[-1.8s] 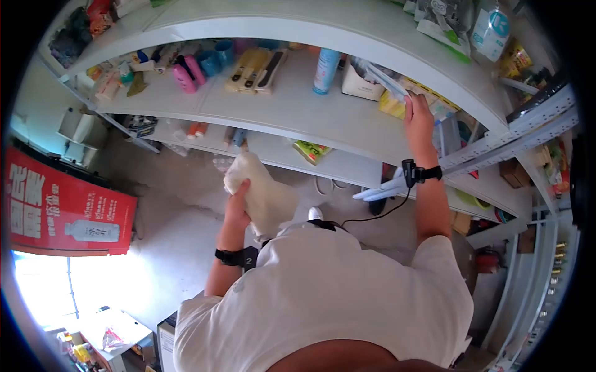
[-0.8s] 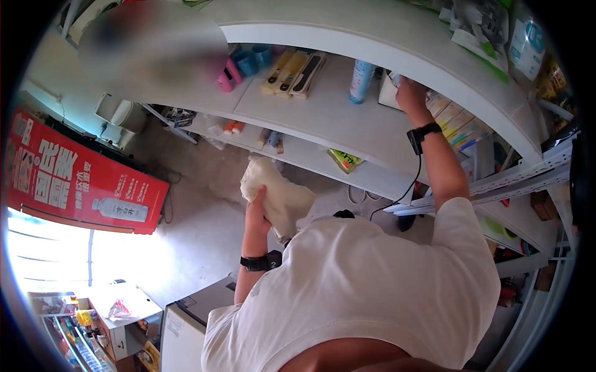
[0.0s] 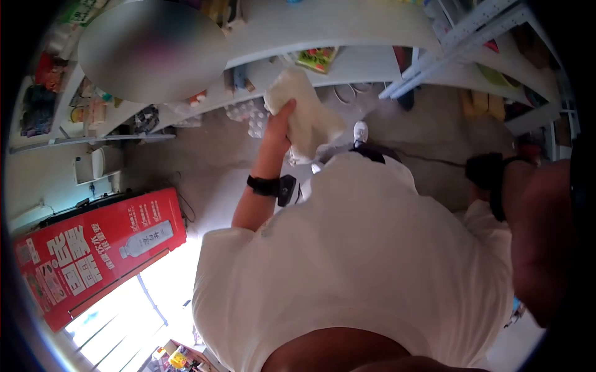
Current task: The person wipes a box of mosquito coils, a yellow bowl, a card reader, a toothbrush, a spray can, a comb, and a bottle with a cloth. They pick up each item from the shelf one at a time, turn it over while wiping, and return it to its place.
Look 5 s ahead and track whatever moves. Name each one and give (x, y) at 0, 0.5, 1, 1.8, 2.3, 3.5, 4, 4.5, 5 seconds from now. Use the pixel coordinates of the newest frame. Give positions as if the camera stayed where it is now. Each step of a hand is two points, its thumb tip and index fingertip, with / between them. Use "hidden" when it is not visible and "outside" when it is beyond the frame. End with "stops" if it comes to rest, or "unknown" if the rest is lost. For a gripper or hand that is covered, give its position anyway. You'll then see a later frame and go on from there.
cream cloth: (304, 113) (307, 137) (351, 118) (337, 118) (298, 139) (223, 163) (191, 160) (154, 154) (164, 119)
blue spray can: outside outside outside outside outside outside (281, 10) (181, 146) (177, 139)
left hand: (291, 103)/(294, 99) (297, 129)/(296, 123) (348, 120)/(342, 117) (333, 115)/(329, 112) (291, 139)/(291, 134) (215, 168)/(218, 161) (186, 165)/(194, 155) (181, 166)/(177, 143) (142, 151)/(152, 129)

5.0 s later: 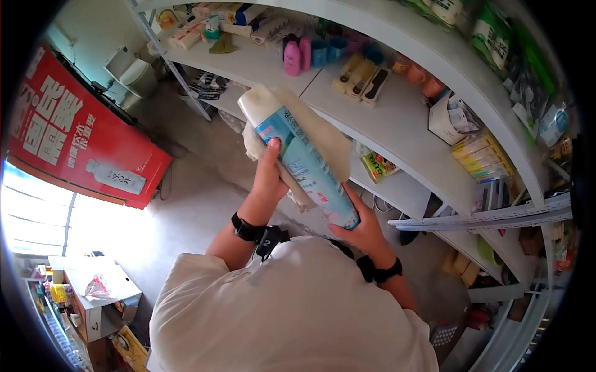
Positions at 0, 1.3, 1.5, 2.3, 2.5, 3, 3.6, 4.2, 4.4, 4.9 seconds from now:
cream cloth: (317, 139) (385, 214) (327, 136) (268, 159) (221, 135) (317, 177) (419, 260) (371, 241) (334, 221) (256, 172)
blue spray can: (300, 160) (387, 179) (367, 168) (282, 139) (251, 150) (339, 144) (433, 262) (450, 250) (429, 226) (351, 173)
left hand: (273, 140)/(288, 129) (393, 184)/(392, 172) (324, 145)/(345, 131) (271, 156)/(282, 141) (202, 142)/(231, 120) (326, 194)/(335, 174) (431, 276)/(441, 254) (366, 211)/(375, 208) (343, 219)/(353, 207) (260, 179)/(265, 165)
right hand: (334, 228)/(345, 188) (403, 232)/(418, 203) (382, 233)/(397, 200) (302, 213)/(325, 173) (275, 224)/(292, 179) (333, 223)/(366, 200) (449, 266)/(452, 248) (447, 257)/(461, 238) (435, 231)/(438, 211) (339, 177)/(334, 167)

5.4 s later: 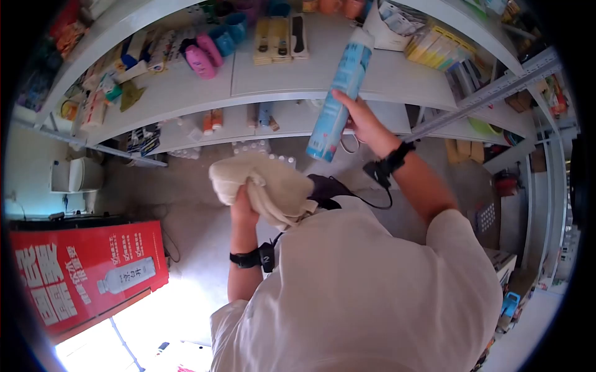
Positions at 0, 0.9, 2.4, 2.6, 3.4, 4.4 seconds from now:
cream cloth: (263, 184) (221, 210) (176, 126) (229, 113) (209, 177) (159, 163)
blue spray can: (341, 97) (351, 26) stops
packaged black comb: (298, 35) (298, 35) (174, 76) (180, 92) (235, 197) (135, 149)
left hand: (245, 179)/(247, 171) (204, 209)/(206, 202) (154, 119)/(179, 115) (182, 120)/(216, 106) (185, 192)/(201, 166) (153, 161)/(169, 155)
right hand: (334, 94)/(335, 95) (339, 14)/(365, 6) (225, 106)/(203, 85) (222, 155)/(206, 125) (286, 223)/(279, 208) (165, 193)/(150, 172)

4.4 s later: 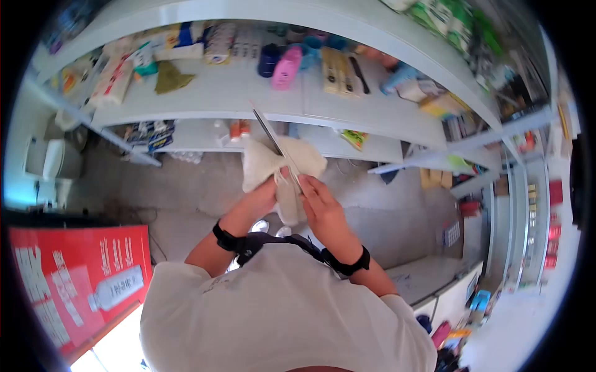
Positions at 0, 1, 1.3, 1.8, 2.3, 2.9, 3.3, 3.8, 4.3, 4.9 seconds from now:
cream cloth: (279, 167) (369, 178) (384, 205) (354, 192) (218, 181) (227, 230) (232, 239) (226, 174) (236, 169) (338, 174)
packaged black comb: (276, 149) (390, 185) (404, 181) (364, 163) (371, 127) (360, 72) stops
pink bottle: (283, 72) (283, 72) (283, 72) (283, 72) (283, 72) (283, 72) (283, 72) (284, 74) (294, 98) (347, 157)
left hand: (279, 165)/(289, 161) (373, 179)/(372, 168) (379, 191)/(377, 181) (360, 197)/(364, 190) (222, 181)/(215, 171) (223, 236)/(208, 232) (227, 248)/(212, 244) (220, 178)/(209, 167) (223, 168)/(218, 159) (354, 179)/(352, 159)
right hand: (308, 199)/(304, 178) (396, 221)/(398, 206) (407, 218)/(412, 203) (381, 201)/(373, 191) (379, 148)/(379, 140) (367, 86)/(369, 81) (363, 84)/(369, 77) (293, 74)/(293, 54) (309, 104)/(311, 88) (372, 164)/(376, 142)

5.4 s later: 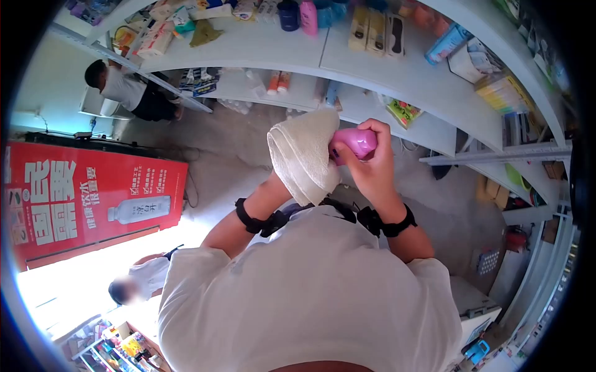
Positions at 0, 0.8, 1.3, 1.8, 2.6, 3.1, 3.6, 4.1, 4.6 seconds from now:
cream cloth: (303, 153) (436, 159) (466, 163) (448, 146) (415, 131) (410, 132) (388, 122) (394, 115) (388, 116)
pink bottle: (354, 144) (448, 153) (464, 145) (438, 127) (414, 109) (410, 113) (408, 128) (412, 140) (404, 130)
left hand: (335, 159)/(336, 138) (451, 174)/(450, 151) (474, 161)/(477, 145) (457, 151)/(448, 113) (431, 142)/(427, 118) (426, 130)/(426, 117) (407, 123)/(402, 108) (404, 127)/(400, 104) (401, 128)/(393, 101)
right hand: (338, 147)/(359, 127) (464, 180)/(486, 157) (479, 170)/(499, 151) (470, 169)/(478, 141) (451, 154)/(454, 135) (448, 157)/(445, 147) (440, 160)/(435, 151) (439, 171)/(441, 144) (436, 165)/(434, 134)

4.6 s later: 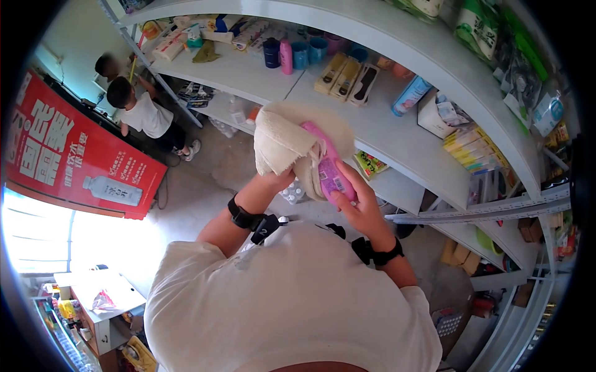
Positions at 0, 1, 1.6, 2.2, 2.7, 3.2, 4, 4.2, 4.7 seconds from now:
cream cloth: (291, 141) (323, 158) (333, 152) (327, 148) (325, 161) (310, 160) (240, 159) (247, 158) (230, 190)
pink bottle: (330, 166) (345, 154) (353, 145) (358, 158) (339, 160) (332, 157) (332, 125) (320, 98) (309, 62)
left hand: (299, 152)/(302, 130) (334, 154)/(341, 148) (341, 147)/(352, 144) (341, 153)/(350, 148) (335, 159)/(348, 163) (320, 169)/(331, 159) (232, 146)/(236, 142) (235, 148)/(238, 143) (208, 183)/(213, 176)
right hand: (335, 194)/(337, 164) (351, 186)/(353, 156) (358, 188)/(350, 163) (342, 194)/(349, 159) (330, 202)/(320, 164) (319, 182)/(347, 146) (329, 121)/(332, 118) (314, 99)/(318, 90) (302, 69)/(311, 61)

